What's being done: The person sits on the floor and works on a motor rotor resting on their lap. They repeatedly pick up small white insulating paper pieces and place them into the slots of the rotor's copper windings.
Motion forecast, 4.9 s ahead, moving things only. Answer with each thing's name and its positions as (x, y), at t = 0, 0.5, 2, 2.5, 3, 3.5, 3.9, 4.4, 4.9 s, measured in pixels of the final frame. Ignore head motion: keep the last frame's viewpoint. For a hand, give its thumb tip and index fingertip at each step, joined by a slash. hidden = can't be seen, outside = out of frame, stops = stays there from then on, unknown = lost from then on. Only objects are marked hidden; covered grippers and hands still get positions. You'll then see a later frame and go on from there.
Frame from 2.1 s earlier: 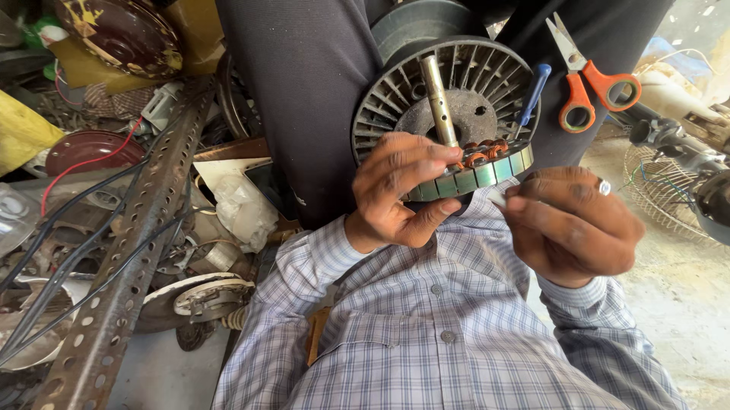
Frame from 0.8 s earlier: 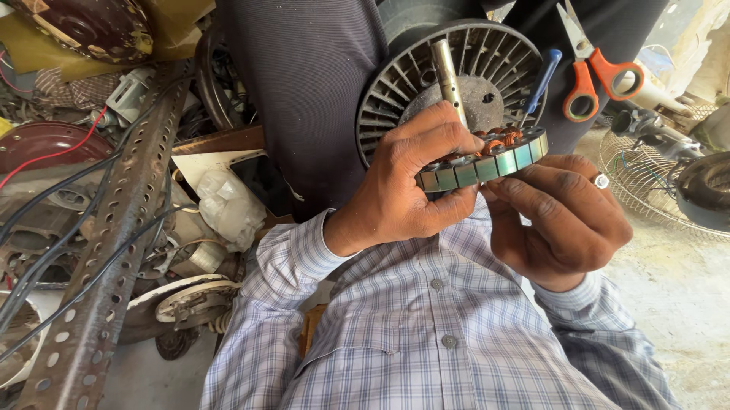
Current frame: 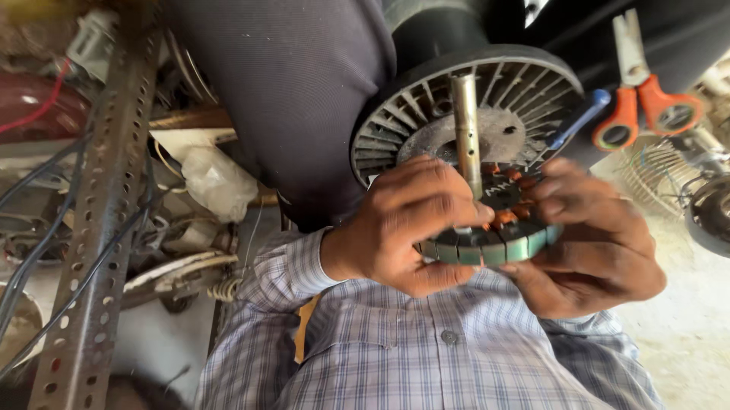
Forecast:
green motor rotor with copper windings and shaft: (485, 222) (487, 191) (530, 293) stops
small white insulating paper piece: (495, 240) (496, 218) hidden hidden hidden hidden hidden hidden hidden
small white insulating paper piece: hidden hidden (413, 231) (453, 273) (478, 316) (484, 327) (473, 344) (473, 323) (487, 317)
left hand: (477, 275)/(479, 220) (498, 267)/(486, 209) (414, 250)/(405, 243) (457, 294)/(448, 281) (483, 349)/(475, 324) (492, 356)/(488, 337) (474, 371)/(470, 339) (478, 328)/(468, 317) (487, 326)/(478, 317)
right hand: (495, 265)/(544, 248) (496, 238)/(559, 248) (455, 217)/(465, 219) (465, 259)/(460, 259) (497, 302)/(488, 290) (492, 316)/(485, 303) (469, 327)/(475, 325) (483, 324)/(487, 315) (492, 315)/(492, 297)

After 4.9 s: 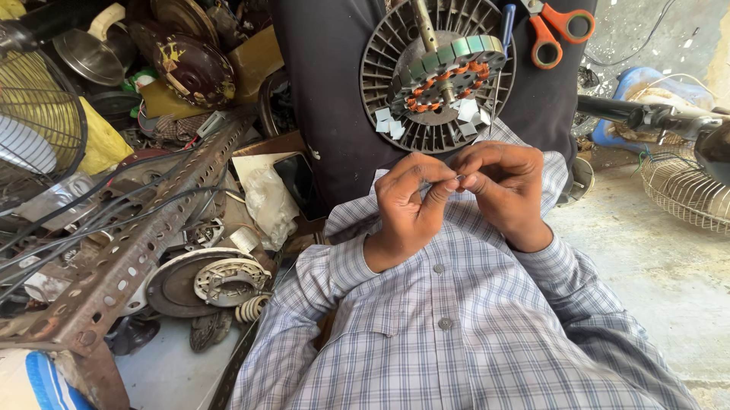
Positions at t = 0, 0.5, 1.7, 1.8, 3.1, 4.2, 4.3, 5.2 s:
green motor rotor with copper windings and shaft: (447, 74) (447, 74) (417, 75) (416, 76) (415, 79) (423, 87) (422, 84) (417, 77)
blue-handled screwdriver: (508, 30) (508, 30) (508, 30) (508, 30) (508, 30) (508, 30) (508, 30) (493, 60)
small white insulating paper piece: (460, 182) (484, 157) (429, 103) (427, 103) (426, 110) (428, 91) (427, 85) hidden
left hand: (456, 179)/(450, 178) (454, 136)/(447, 123) (421, 108)/(416, 89) (421, 108)/(415, 91) (422, 103)/(414, 83) (430, 107)/(421, 88) (424, 105)/(423, 83) (423, 111)/(414, 90)
right hand: (463, 179)/(465, 174) (479, 160)/(487, 151) (438, 98)/(437, 91) (436, 95)/(435, 88) (454, 109)/(434, 91) (446, 118)/(474, 101) (441, 120)/(470, 99) (485, 72)/(499, 46)

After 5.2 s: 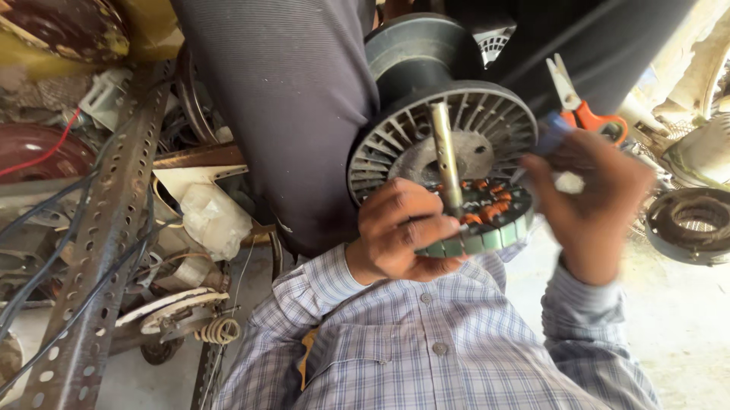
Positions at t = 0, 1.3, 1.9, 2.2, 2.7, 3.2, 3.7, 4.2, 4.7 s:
green motor rotor with copper windings and shaft: (468, 216) (468, 213) (466, 214) (465, 214) (486, 220) stops
blue-handled screwdriver: (545, 143) (613, 254) (623, 295) (603, 263) (555, 203) (520, 159) (508, 149) stops
small white insulating paper piece: hidden hidden hidden hidden hidden (390, 217) (449, 289) (463, 288) (472, 316)
left hand: (468, 263)/(456, 220) (469, 274)/(471, 235) (468, 274)/(469, 231) (465, 269)/(467, 231) (445, 292)/(425, 224) (400, 224)/(394, 220) (452, 299)/(441, 288) (465, 313)/(455, 301) (475, 330)/(466, 318)
right hand: (531, 157)/(561, 135) (691, 230)/(627, 230) (647, 284)/(617, 268) (634, 260)/(619, 248) (647, 254)/(659, 243) (517, 203)/(522, 211) (453, 289)/(457, 285) (478, 276)/(468, 265) (483, 319)/(475, 306)

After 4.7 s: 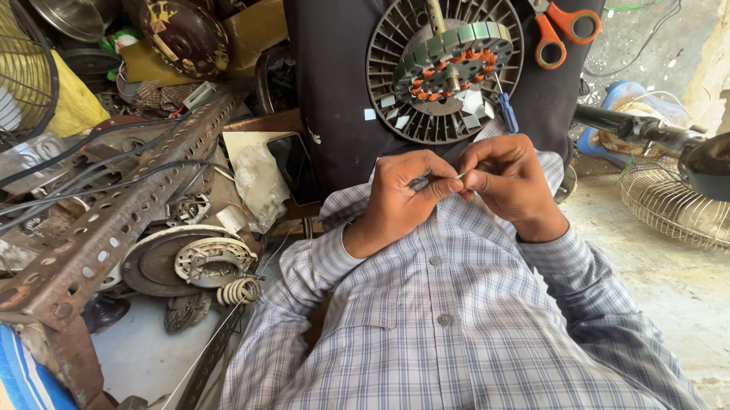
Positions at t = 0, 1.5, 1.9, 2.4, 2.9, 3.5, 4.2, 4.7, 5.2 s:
green motor rotor with copper windings and shaft: (452, 61) (452, 61) (452, 61) (458, 69) (459, 64) (461, 59) (459, 58) (456, 51) (443, 28)
small white insulating paper piece: (460, 177) (467, 159) (481, 122) (478, 67) (468, 76) (462, 63) (463, 61) hidden hidden
left hand: (461, 183)/(453, 178) (468, 163)/(464, 159) (462, 113)/(449, 96) (458, 93)/(458, 80) (460, 100)/(460, 89) (462, 106)/(461, 94) (460, 103)/(462, 92) (461, 99)/(465, 78) (446, 78)/outside
right hand: (470, 179)/(464, 176) (469, 158)/(470, 153) (484, 124)/(493, 118) (486, 65)/(494, 66) (478, 78)/(481, 67) (468, 62)/(474, 47) (474, 59)/(471, 46) (471, 62)/(466, 43) (462, 88)/(472, 70)

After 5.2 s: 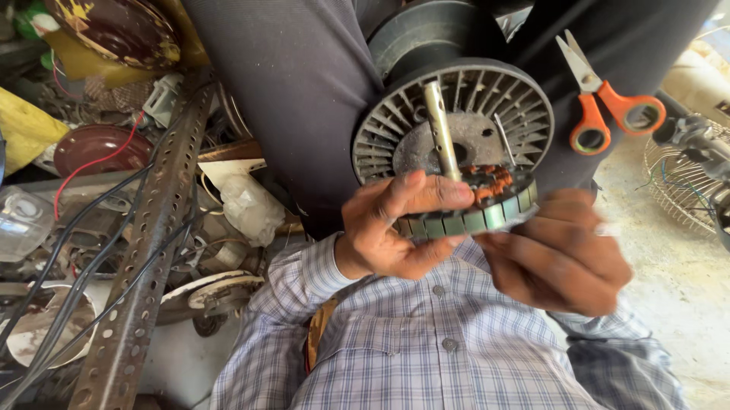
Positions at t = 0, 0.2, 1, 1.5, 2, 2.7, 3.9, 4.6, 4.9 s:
green motor rotor with copper windings and shaft: (468, 205) (465, 199) (462, 191) (485, 226) stops
small white insulating paper piece: hidden hidden hidden (367, 213) (449, 271) (487, 310) stops
left hand: (465, 229)/(418, 165) (467, 247)/(410, 174) (481, 259)/(420, 217) (374, 218)/(357, 212) (445, 279)/(440, 273) (485, 330)/(481, 322) (490, 325)/(488, 308) (492, 323)/(488, 317) (492, 315)/(488, 308)
right hand: (483, 227)/(500, 227) (488, 242)/(529, 223) (487, 229)/(536, 234) (475, 254)/(487, 265) (456, 275)/(458, 261) (499, 304)/(490, 293) (495, 310)/(495, 315) (493, 302)/(497, 288) (492, 308)/(494, 295)

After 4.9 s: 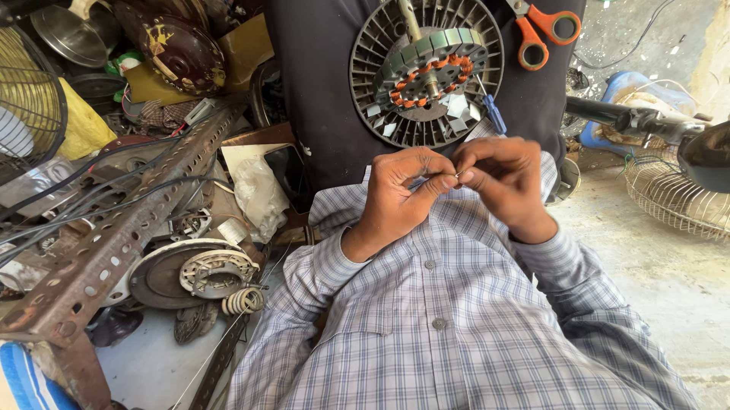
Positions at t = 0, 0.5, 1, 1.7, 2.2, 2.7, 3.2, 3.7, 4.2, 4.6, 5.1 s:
green motor rotor with copper windings and shaft: (430, 68) (430, 68) (427, 72) (426, 73) (427, 70) (423, 69) (425, 84) (424, 78) (421, 83) (439, 74) (439, 74)
small white insulating paper piece: (457, 177) (466, 136) (446, 77) (432, 85) (426, 85) (423, 79) (420, 74) (422, 62) hidden hidden hidden
small white insulating paper piece: hidden hidden hidden hidden hidden hidden hidden hidden hidden (393, 126) (424, 158)
left hand: (455, 174)/(452, 171) (433, 100)/(418, 73) (421, 98)/(392, 46) (415, 88)/(412, 67) (419, 86)/(415, 68) (415, 88)/(413, 71) (416, 91)/(410, 72) (423, 78)/(409, 63) (377, 102)/(385, 72) (390, 131)/(381, 123) (420, 155)/(418, 161)
right hand: (457, 175)/(459, 171) (474, 132)/(472, 119) (450, 74)/(458, 73) (443, 87)/(440, 76) (436, 84)/(439, 69) (434, 94)/(449, 75) (430, 101)/(469, 88) (432, 99)/(470, 85) (436, 98)/(448, 97) (450, 134)/(446, 128) (435, 155)/(430, 149)

